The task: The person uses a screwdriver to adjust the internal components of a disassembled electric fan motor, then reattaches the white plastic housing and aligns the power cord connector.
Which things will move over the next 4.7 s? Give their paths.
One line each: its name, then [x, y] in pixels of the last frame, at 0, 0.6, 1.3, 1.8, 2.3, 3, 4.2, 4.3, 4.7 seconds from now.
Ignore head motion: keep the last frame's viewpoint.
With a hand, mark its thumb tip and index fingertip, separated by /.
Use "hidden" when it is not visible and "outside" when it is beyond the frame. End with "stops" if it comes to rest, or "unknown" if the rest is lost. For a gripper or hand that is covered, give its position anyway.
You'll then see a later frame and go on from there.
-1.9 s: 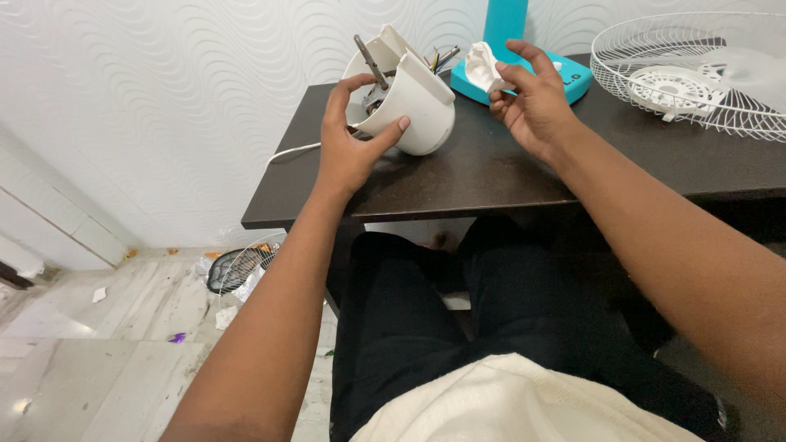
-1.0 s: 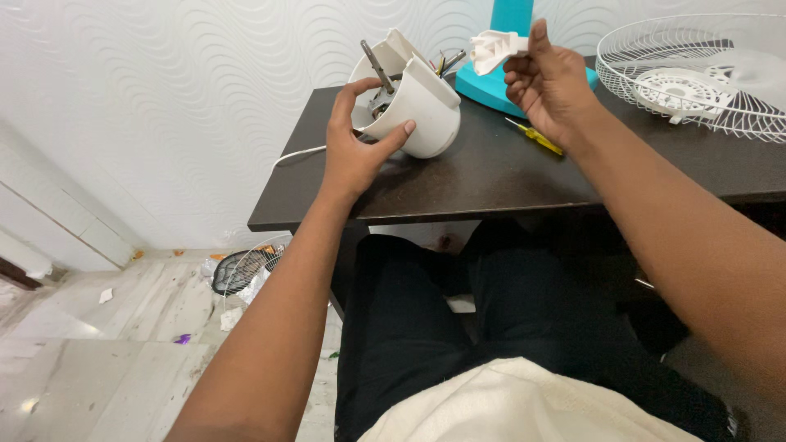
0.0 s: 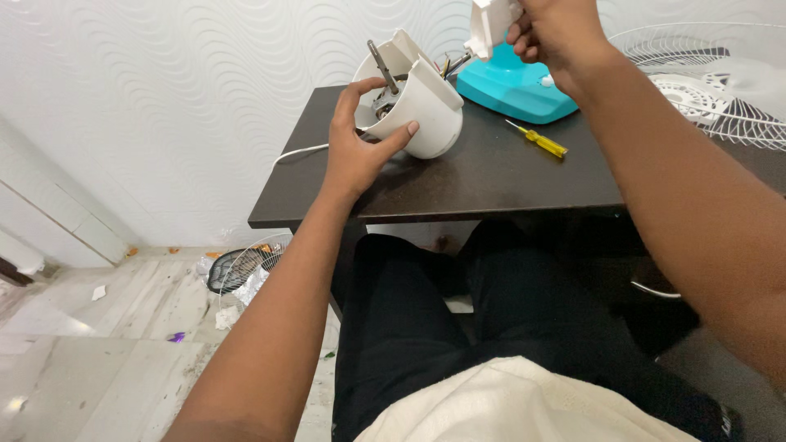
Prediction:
white plastic neck bracket: [490, 25] [486, 27] [449, 43] [447, 41] [452, 43] [469, 81] [460, 59] [459, 50] [451, 48]
left hand: [413, 129]/[386, 85] [414, 130]/[387, 85] [410, 131]/[384, 86] [415, 130]/[381, 85] [412, 126]/[373, 77] [412, 127]/[372, 76] [412, 131]/[368, 71] [416, 133]/[368, 65] [402, 113]/[308, 54]
right hand: outside/[514, 15] outside/[504, 21] [464, 35]/[461, 49] [447, 63]/[450, 64] [449, 65]/[448, 60] [474, 81]/[476, 37] [479, 62]/[472, 34] [474, 48]/[473, 25] [463, 60]/[465, 31]

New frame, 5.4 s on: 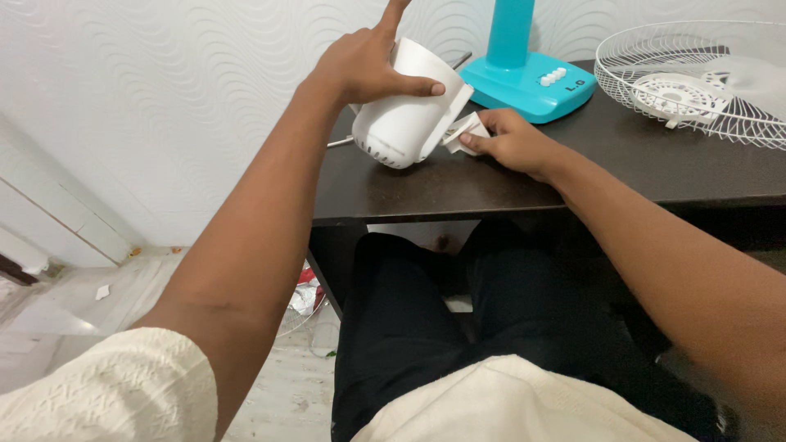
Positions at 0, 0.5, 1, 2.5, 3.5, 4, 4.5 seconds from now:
white plastic motor housing: [408, 108] [405, 98] [372, 102] [386, 109] [369, 112] stops
white plastic neck bracket: [467, 134] [462, 122] [436, 122] [438, 129] [439, 123] [440, 117] [440, 113]
fan motor with metal shaft: [457, 65] [445, 55] [397, 44] [393, 63] [381, 66] stops
left hand: [432, 93]/outside [424, 119]/[376, 34] [397, 111]/[331, 44] [401, 147]/[356, 39] [397, 142]/[329, 50] stops
right hand: [461, 137]/[457, 137] [455, 135]/[454, 130] [449, 135]/[443, 104] [441, 125]/[434, 113] [438, 138]/[431, 114] [438, 137]/[432, 114] [439, 137]/[437, 116]

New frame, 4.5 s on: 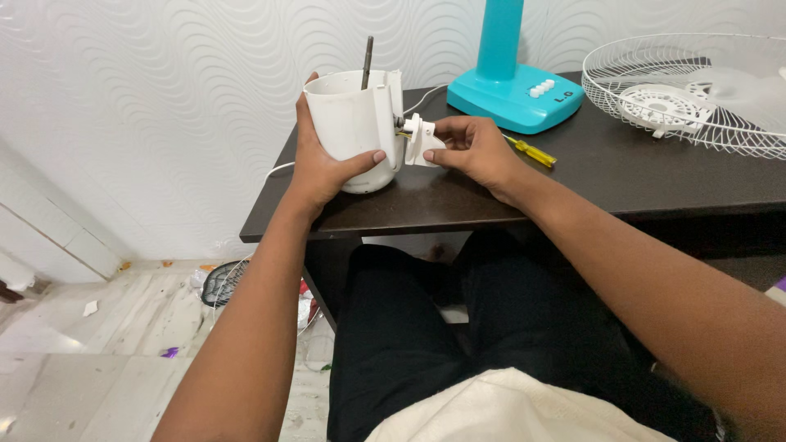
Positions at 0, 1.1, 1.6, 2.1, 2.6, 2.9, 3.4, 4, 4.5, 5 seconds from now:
white plastic motor housing: [356, 130] [364, 134] [375, 130] stops
white plastic neck bracket: [422, 141] [419, 156] [426, 150] [436, 162] [436, 162] [436, 162] [436, 162] [436, 162] [457, 144] [433, 150]
fan motor with metal shaft: [365, 85] [368, 103] [384, 103] [382, 104] [379, 104] [379, 104] [372, 101] [373, 92] [366, 89] [374, 95]
left hand: [384, 160]/[315, 74] [392, 172]/[323, 73] [403, 166]/[330, 71] [403, 167]/[330, 72] [407, 171]/[332, 71] [410, 174]/[335, 74] [401, 171]/[336, 78] [399, 164]/[348, 92] [396, 162]/[344, 94] [401, 168]/[350, 94]
right hand: [425, 157]/[424, 136] [424, 146]/[423, 135] [435, 136]/[432, 121] [397, 85]/[389, 69] [378, 54]/[379, 62] [370, 50]/[374, 59] [359, 66]/[365, 70] [369, 59]/[375, 48] [468, 145]/[469, 125] [444, 142]/[445, 133]

